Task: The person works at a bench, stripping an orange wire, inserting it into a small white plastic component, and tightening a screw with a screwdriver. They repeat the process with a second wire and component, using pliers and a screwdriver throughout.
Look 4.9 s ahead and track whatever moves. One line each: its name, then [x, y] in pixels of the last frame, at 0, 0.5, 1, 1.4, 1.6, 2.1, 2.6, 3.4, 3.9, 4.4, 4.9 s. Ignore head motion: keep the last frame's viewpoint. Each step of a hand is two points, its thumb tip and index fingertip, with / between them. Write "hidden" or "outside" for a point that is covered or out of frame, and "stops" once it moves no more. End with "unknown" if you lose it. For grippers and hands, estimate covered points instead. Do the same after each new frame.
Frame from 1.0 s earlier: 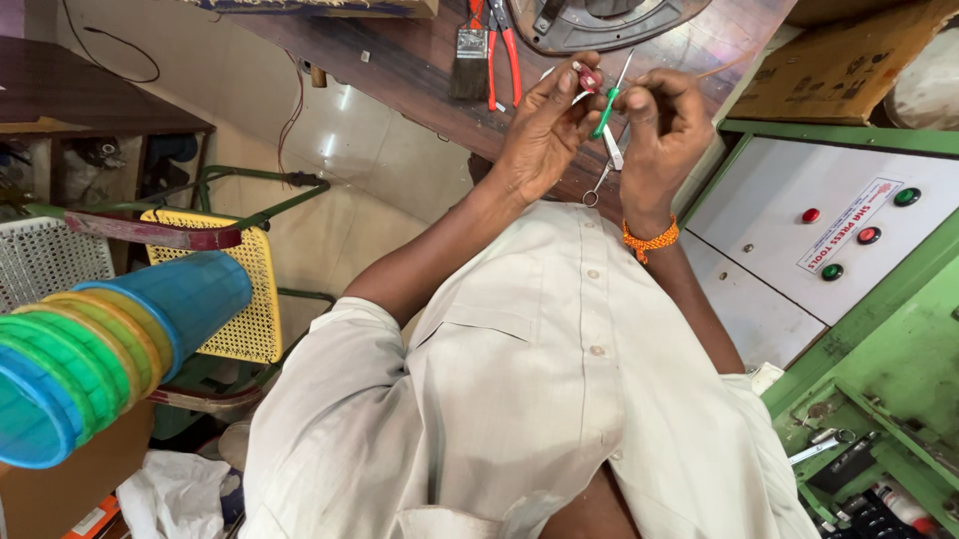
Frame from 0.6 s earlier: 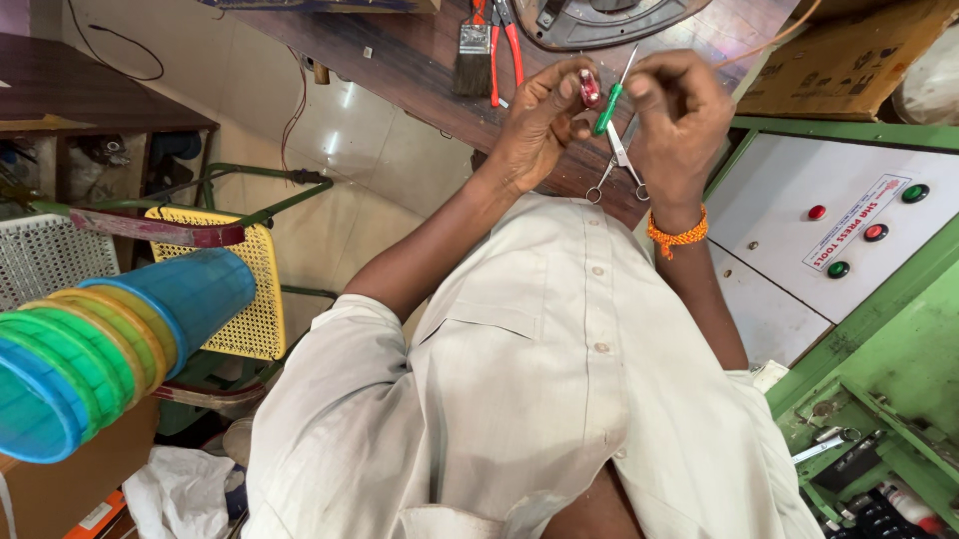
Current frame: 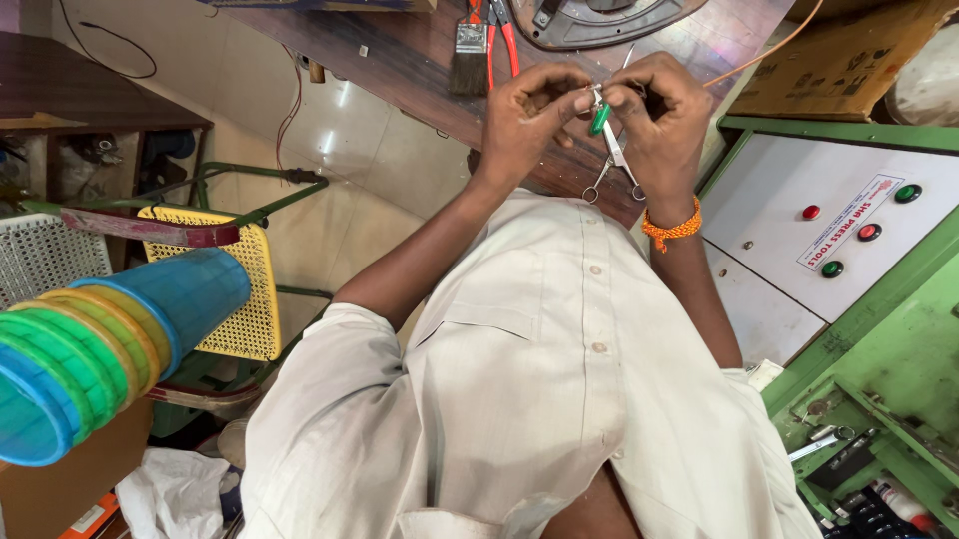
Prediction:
small red and white plastic component: [595, 94] [590, 93] [571, 82] [584, 93] [588, 99] [584, 95] [579, 80] [588, 71] [587, 69] [590, 71] [578, 74]
orange wire: [770, 52] [773, 46] [769, 45] [766, 40] [768, 42] [768, 44] [766, 39] [763, 39] [756, 44] [755, 42] [742, 47]
left hand: [584, 97]/[585, 79] [579, 105]/[580, 80] [551, 76]/[570, 64] [561, 86]/[582, 75] [567, 89]/[586, 80] [565, 90]/[578, 78] [568, 90]/[575, 60] [581, 81]/[589, 47] [578, 79]/[586, 48] [582, 80]/[588, 48] [573, 80]/[576, 60]
right hand: [601, 88]/[614, 88] [593, 99]/[601, 83] [610, 83]/[621, 79] [604, 90]/[691, 15] [600, 97]/[701, 15] [592, 94]/[685, 11] [586, 78]/[612, 46] [596, 81]/outside [595, 85]/[670, 0] [596, 87]/[658, 9] [589, 76]/[619, 13]

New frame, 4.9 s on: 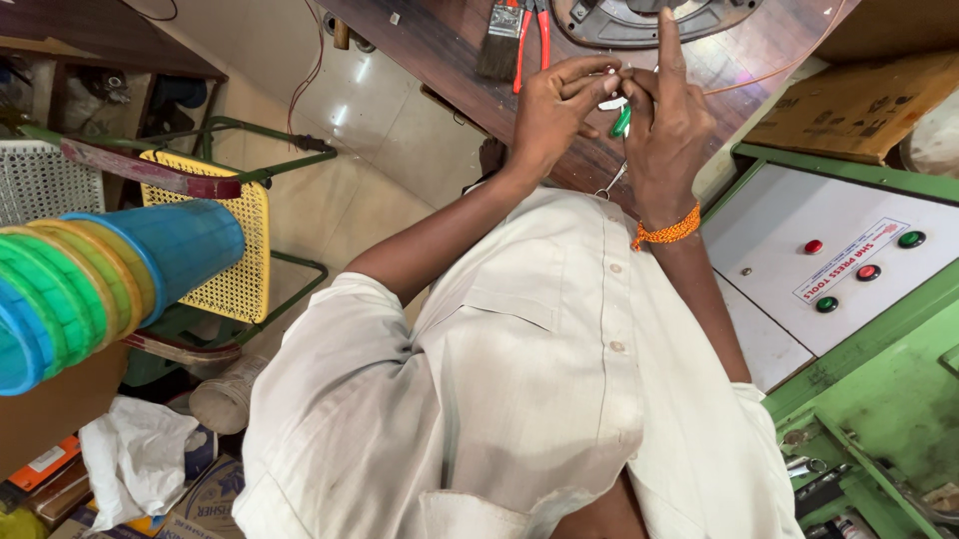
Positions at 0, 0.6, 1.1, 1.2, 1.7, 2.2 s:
orange wire: [791, 66] [803, 50] [809, 56] [812, 58] [819, 56] [806, 50]
left hand: [611, 78]/[615, 60] [614, 70]/[621, 32] [619, 77]/[628, 36] [622, 80]/[631, 38] stops
right hand: [630, 76]/[674, 14] [633, 82]/[646, 61] [639, 75]/[641, 73] [642, 75]/[645, 73] stops

